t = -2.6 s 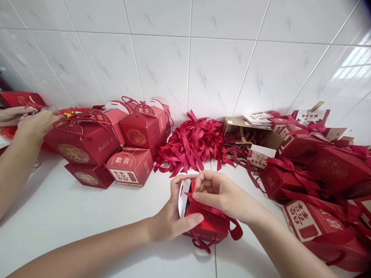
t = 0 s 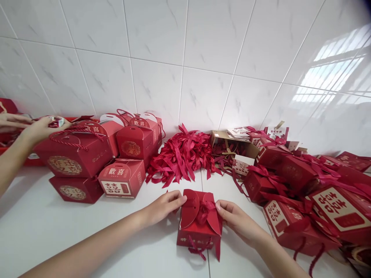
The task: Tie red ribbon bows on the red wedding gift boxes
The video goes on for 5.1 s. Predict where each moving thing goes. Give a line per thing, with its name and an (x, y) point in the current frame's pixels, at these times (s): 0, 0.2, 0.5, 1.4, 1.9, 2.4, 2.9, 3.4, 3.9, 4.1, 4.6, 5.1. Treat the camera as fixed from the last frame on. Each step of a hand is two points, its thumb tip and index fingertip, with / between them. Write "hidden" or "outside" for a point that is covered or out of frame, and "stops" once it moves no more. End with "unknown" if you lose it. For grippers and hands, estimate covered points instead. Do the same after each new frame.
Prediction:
small red square gift box: (200, 222) (199, 221) (199, 220) (201, 220) (208, 220) (207, 220) stops
left hand: (186, 197)/(182, 209) (184, 203)/(173, 214) (172, 194)/(158, 197) (183, 218)/(165, 219) (182, 216)/(165, 217) (181, 213)/(164, 215) (180, 213)/(164, 215) (179, 210)/(163, 213) (179, 213)/(162, 218) (182, 218)/(164, 223) (178, 213)/(161, 218) (184, 210)/(169, 212)
right hand: (216, 205)/(218, 214) (227, 208)/(232, 214) (236, 198)/(243, 201) (220, 209)/(221, 213) (223, 210)/(222, 212) (230, 200)/(228, 199) (230, 205)/(228, 207) (234, 203)/(232, 204) (236, 202)/(234, 201) (236, 201)/(234, 199) (235, 203)/(232, 202) (234, 202)/(231, 201)

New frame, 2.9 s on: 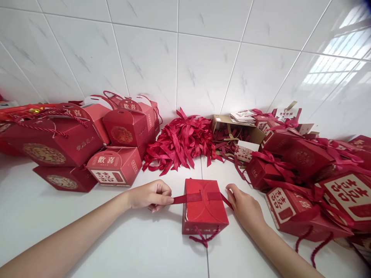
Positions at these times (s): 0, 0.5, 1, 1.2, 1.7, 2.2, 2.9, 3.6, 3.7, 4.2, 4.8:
small red square gift box: (203, 208) (204, 207) (202, 206) (203, 206) (201, 207) (202, 207) (199, 208) (203, 220) (204, 226) (214, 265) hidden
red satin ribbon: (203, 197) (203, 197) (202, 196) (203, 196) (202, 196) (202, 194) (201, 193) (208, 190) (211, 193) (228, 201) (234, 200)
left hand: (175, 203)/(158, 204) (174, 200)/(157, 203) (174, 203)/(157, 208) (177, 208)/(158, 213) (173, 203)/(156, 208) (180, 199)/(164, 201) (175, 212)/(184, 203) (156, 158)/(171, 161) (163, 157)/(176, 162) (205, 131)/(201, 137) (204, 89)/(214, 94)
right hand: (230, 192)/(228, 194) (234, 191)/(232, 191) (237, 189)/(235, 188) (237, 188)/(234, 187) (235, 190)/(232, 189) (234, 189)/(232, 189) (222, 216)/(217, 213) (257, 181)/(241, 179) (258, 178)/(246, 177) (261, 135)/(245, 137) (277, 101)/(249, 109)

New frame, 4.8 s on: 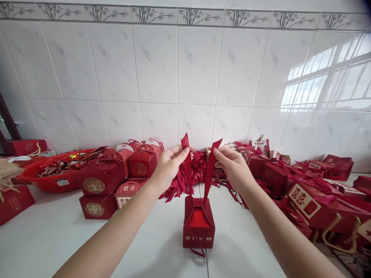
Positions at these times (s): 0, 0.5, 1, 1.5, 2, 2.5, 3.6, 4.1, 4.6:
red satin ribbon: (206, 191) (210, 197) (195, 182) (199, 191) (201, 207) (201, 208) (207, 202) (203, 203) (201, 203)
left hand: (190, 148)/(195, 147) (206, 169)/(198, 148) (196, 167)/(196, 159) (166, 180)/(168, 180) (180, 203)/(179, 204) (196, 207)/(192, 213) (199, 195)/(196, 186) (192, 199)/(190, 194) (194, 203)/(184, 205)
right hand: (215, 150)/(210, 152) (205, 170)/(196, 166) (211, 175)/(198, 173) (237, 185)/(237, 191) (231, 198)/(230, 203) (211, 207)/(223, 220) (214, 205)/(210, 203) (204, 201)/(203, 206) (203, 204)/(201, 208)

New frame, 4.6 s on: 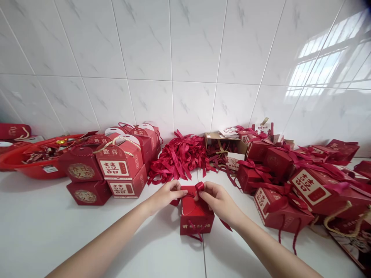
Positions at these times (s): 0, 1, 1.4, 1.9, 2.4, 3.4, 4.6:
small red square gift box: (197, 212) (196, 213) (195, 215) (195, 216) (194, 215) (192, 215) (185, 226)
red satin ribbon: (197, 191) (194, 190) (195, 191) (195, 194) (196, 190) (194, 195) (188, 210)
left hand: (189, 190)/(179, 192) (184, 191)/(179, 188) (195, 183)/(205, 185) (194, 182)/(192, 188) (194, 195)/(192, 191) (193, 189)/(190, 187) (185, 207)/(191, 207)
right hand: (199, 191)/(197, 196) (197, 190)/(195, 196) (198, 197)/(196, 203) (194, 190)/(199, 206) (196, 190)/(203, 188) (193, 194)/(190, 204) (199, 215)/(199, 203)

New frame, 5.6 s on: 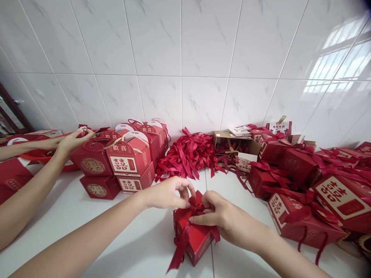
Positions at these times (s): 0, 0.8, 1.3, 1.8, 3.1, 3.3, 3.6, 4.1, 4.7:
red satin ribbon: (194, 210) (197, 212) (199, 211) (200, 212) (202, 210) stops
left hand: (189, 207)/(195, 200) (192, 211)/(189, 210) (198, 204)/(188, 202) (205, 205)/(188, 204) (205, 204)/(199, 208) (206, 209)/(199, 209) (206, 212)/(188, 210) (207, 218)/(194, 213) (205, 210)/(183, 205)
right hand: (205, 223)/(187, 224) (207, 219)/(191, 227) (207, 219)/(195, 234) (211, 206)/(205, 212) (209, 201)/(219, 209) (210, 201)/(223, 208) (213, 200)/(227, 206) (213, 197)/(225, 205) (215, 197)/(228, 204)

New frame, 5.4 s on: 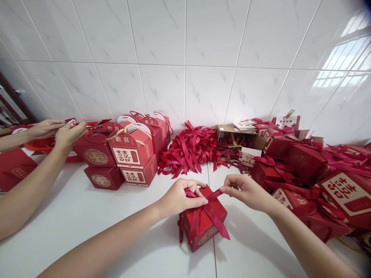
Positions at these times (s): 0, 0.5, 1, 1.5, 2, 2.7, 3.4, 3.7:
red satin ribbon: (206, 202) (202, 204) (198, 204) (200, 202) (204, 205) (203, 206) stops
left hand: (208, 204)/(190, 199) (201, 182)/(199, 198) (203, 187)/(187, 193) (197, 189)/(188, 193) (193, 170)/(195, 180) (199, 219)/(181, 233) (191, 221)/(173, 233) (189, 228)/(171, 239)
right hand: (219, 188)/(228, 196) (216, 187)/(216, 190) (201, 203)/(204, 207) (203, 203)/(206, 208) (215, 177)/(213, 186) (204, 204)/(206, 208) (205, 205)/(208, 210) (204, 205)/(207, 210)

